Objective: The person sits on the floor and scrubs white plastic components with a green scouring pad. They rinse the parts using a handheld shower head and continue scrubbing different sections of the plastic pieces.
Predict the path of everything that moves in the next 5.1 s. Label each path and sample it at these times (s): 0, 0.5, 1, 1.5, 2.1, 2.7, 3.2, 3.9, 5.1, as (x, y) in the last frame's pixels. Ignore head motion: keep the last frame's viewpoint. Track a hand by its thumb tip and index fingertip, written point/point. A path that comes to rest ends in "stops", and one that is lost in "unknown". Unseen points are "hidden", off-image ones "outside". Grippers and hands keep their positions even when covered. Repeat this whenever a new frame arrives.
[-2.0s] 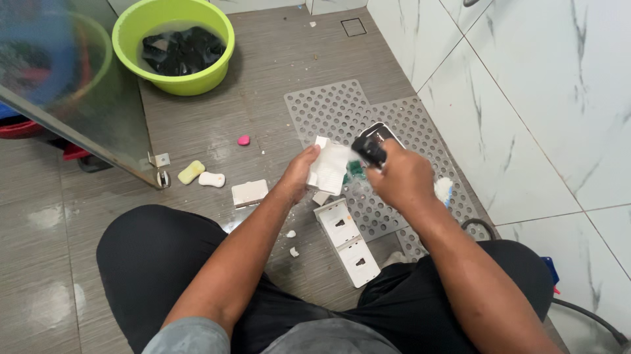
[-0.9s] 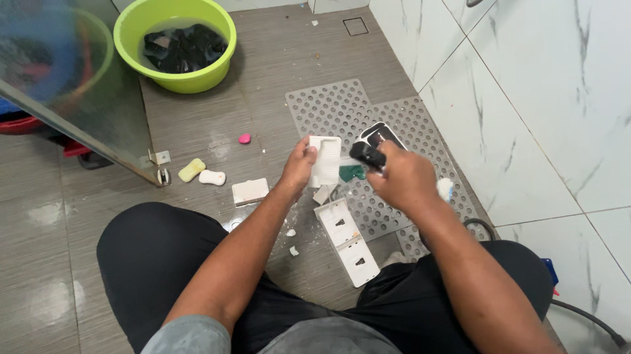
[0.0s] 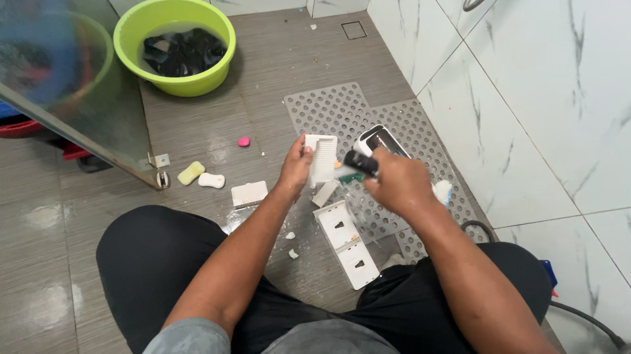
black handheld shower head: (363, 164) (373, 153) (378, 145) (373, 151) (371, 152) (362, 163) (369, 154) (362, 168) (371, 151)
ribbed white plastic soap tray: (320, 160) (327, 154) (334, 155) (327, 162) (313, 153) (320, 156) (324, 157) (321, 160) (281, 138)
left hand: (310, 147)/(307, 134) (324, 167)/(324, 141) (326, 168)/(327, 146) (315, 147)/(312, 135) (295, 141)/(303, 137) (305, 136)/(326, 144) (320, 143)/(331, 150) (315, 144)/(329, 145) (282, 151)/(284, 136)
right hand: (372, 182)/(379, 174) (373, 174)/(385, 154) (376, 167)/(390, 154) (376, 168)/(387, 156) (371, 172)/(382, 158) (364, 179)/(371, 166) (369, 170)/(376, 161) (370, 184)/(374, 169) (363, 167)/(376, 151)

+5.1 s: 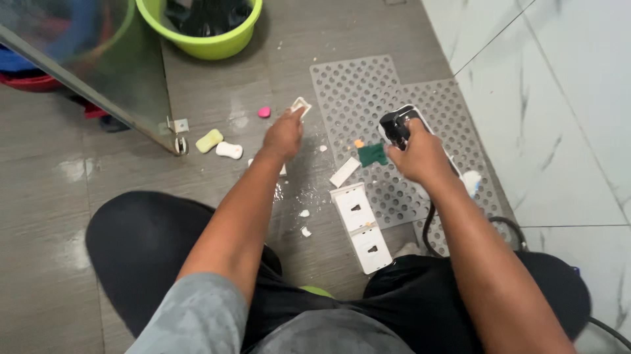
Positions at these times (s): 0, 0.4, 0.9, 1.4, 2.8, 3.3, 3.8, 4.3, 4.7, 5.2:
black handheld shower head: (397, 131) (401, 160) (383, 185) (390, 195) stops
green scouring pad: (372, 154) (372, 154) (372, 154) (372, 154) (371, 79) (373, 129) (396, 129) (378, 158) (394, 133) (379, 144)
ribbed white plastic soap tray: (300, 108) (278, 147) (276, 142) stops
narrow white plastic tray: (347, 189) (347, 189) (347, 189) (342, 180) (353, 89) (372, 126) (382, 147) (382, 135) (379, 149) (380, 133)
left hand: (300, 123)/(303, 106) (275, 156)/(279, 140) (311, 159)/(314, 152) (333, 185)/(330, 184) (352, 88)/(360, 66) (360, 117)/(381, 113) (373, 134)/(388, 132) (375, 134)/(390, 132) (372, 135)/(387, 131) (368, 131)/(384, 129)
right hand: (388, 148)/(404, 132) (396, 167)/(411, 163) (386, 187)/(398, 180) (347, 182)/(356, 178) (360, 95)/(367, 56) (376, 152)/(367, 130) (399, 134)/(401, 119) (384, 171)/(376, 157) (394, 139)/(398, 128) (368, 159)/(369, 147)

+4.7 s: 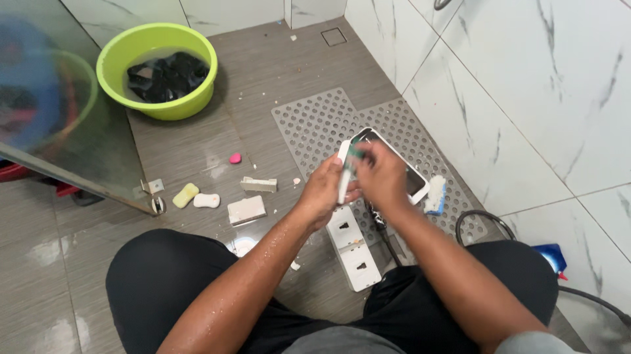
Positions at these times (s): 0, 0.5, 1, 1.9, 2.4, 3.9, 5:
green scouring pad: (355, 154) (343, 167) (347, 168) (339, 186) (349, 161) (360, 158) (349, 140)
narrow white plastic tray: (344, 171) (341, 157) (338, 155) (344, 170) (345, 177) (340, 159) (349, 172)
left hand: (337, 160)/(350, 154) (332, 157)/(347, 152) (333, 147)/(343, 143) (338, 153)/(365, 163) (338, 158)/(363, 164) (347, 159)/(343, 144) (339, 158)/(355, 160)
right hand: (355, 160)/(357, 150) (336, 181)/(335, 170) (350, 175)/(351, 167) (346, 167)/(351, 177) (354, 138)/(359, 157) (371, 143)/(369, 134) (354, 150)/(353, 144)

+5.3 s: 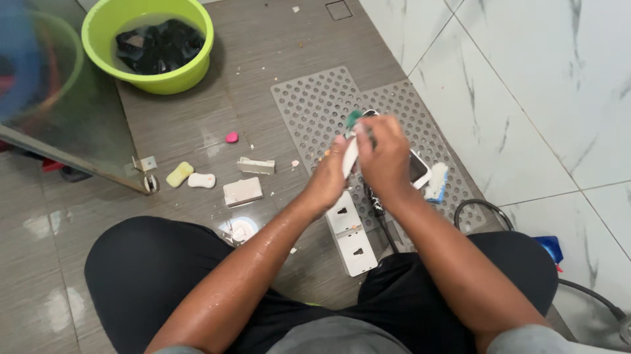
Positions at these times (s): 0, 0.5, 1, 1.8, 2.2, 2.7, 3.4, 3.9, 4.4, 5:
black handheld shower head: (375, 202) (375, 202) (375, 202) (370, 157) (362, 147) (381, 164) (378, 164) (366, 172) (383, 152) (382, 149)
green scouring pad: (354, 120) (333, 136) (361, 161) (356, 182) stops
narrow white plastic tray: (350, 156) (343, 168) (322, 147) (312, 139) (318, 142) (327, 151) (329, 164) (335, 164) stops
left hand: (334, 140)/(359, 157) (340, 138)/(359, 159) (321, 139)/(328, 134) (308, 132)/(316, 119) (310, 131)/(322, 127) (318, 141)/(333, 143) (328, 152)/(328, 138) (334, 144)/(346, 153) (328, 144)/(341, 144) (329, 145)/(347, 148)
right hand: (360, 129)/(362, 124) (346, 151)/(342, 146) (367, 160)/(365, 155) (364, 171)/(371, 168) (375, 140)/(361, 147) (392, 160)/(378, 152) (389, 157)/(381, 162) (377, 165)/(370, 159) (387, 154)/(380, 159) (383, 147)/(377, 143)

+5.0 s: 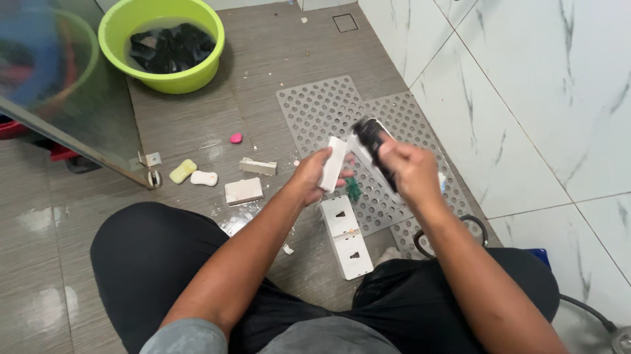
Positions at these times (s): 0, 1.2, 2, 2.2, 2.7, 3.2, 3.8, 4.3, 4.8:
black handheld shower head: (376, 147) (370, 158) (362, 160) (362, 162) (374, 169) (366, 185) (371, 190) (379, 198) hidden
green scouring pad: (353, 189) (353, 189) (353, 189) (353, 189) (353, 189) (353, 189) (355, 166) (352, 139) (341, 170)
narrow white plastic tray: (333, 164) (327, 170) (322, 167) (281, 171) (249, 183) (244, 189) stops
narrow white plastic tray: (320, 188) (320, 188) (320, 188) (320, 188) (320, 188) (320, 188) (322, 152) (336, 147) (338, 170)
left hand: (327, 147)/(344, 151) (321, 144)/(333, 143) (323, 152)/(321, 141) (278, 164)/(267, 152) (250, 189)/(236, 177) (316, 210)/(314, 206) (314, 158)/(313, 154) (335, 157)/(328, 135) (329, 142)/(343, 132)
right hand: (377, 149)/(373, 146) (372, 157)/(360, 148) (367, 157)/(356, 149) (368, 158)/(357, 160) (377, 165)/(373, 175) (362, 196)/(361, 184) (351, 180)/(356, 174) (373, 148)/(369, 146) (343, 174)/(348, 164)

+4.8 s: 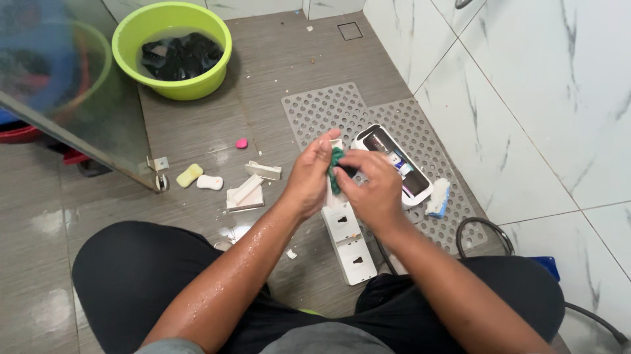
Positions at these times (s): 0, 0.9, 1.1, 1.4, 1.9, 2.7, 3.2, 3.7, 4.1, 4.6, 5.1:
green scouring pad: (337, 169) (327, 186) (335, 160) (338, 162) (342, 181) (340, 168) (325, 197) (350, 166) (345, 163) (354, 146) (349, 173)
narrow white plastic tray: (335, 169) (330, 172) (336, 184) (338, 184) (330, 174) (342, 196) (334, 173) (341, 176) (346, 195) (350, 188) (340, 179)
left hand: (326, 141)/(340, 132) (312, 143)/(338, 146) (321, 145)/(346, 148) (325, 144)/(351, 148) (310, 140)/(330, 141) (334, 145)/(365, 154) (327, 142)/(352, 135) (335, 139)/(353, 146) (337, 150)/(360, 153) (345, 151)/(360, 148) (336, 148)/(354, 142)
right hand: (337, 172)/(343, 162) (332, 188)/(327, 180) (329, 181)/(330, 175) (333, 180)/(341, 185) (345, 176)/(347, 176) (342, 152)/(348, 165) (326, 181)/(336, 185) (349, 163)/(349, 166) (342, 155)/(345, 158) (346, 148)/(339, 154) (339, 172)/(341, 162)

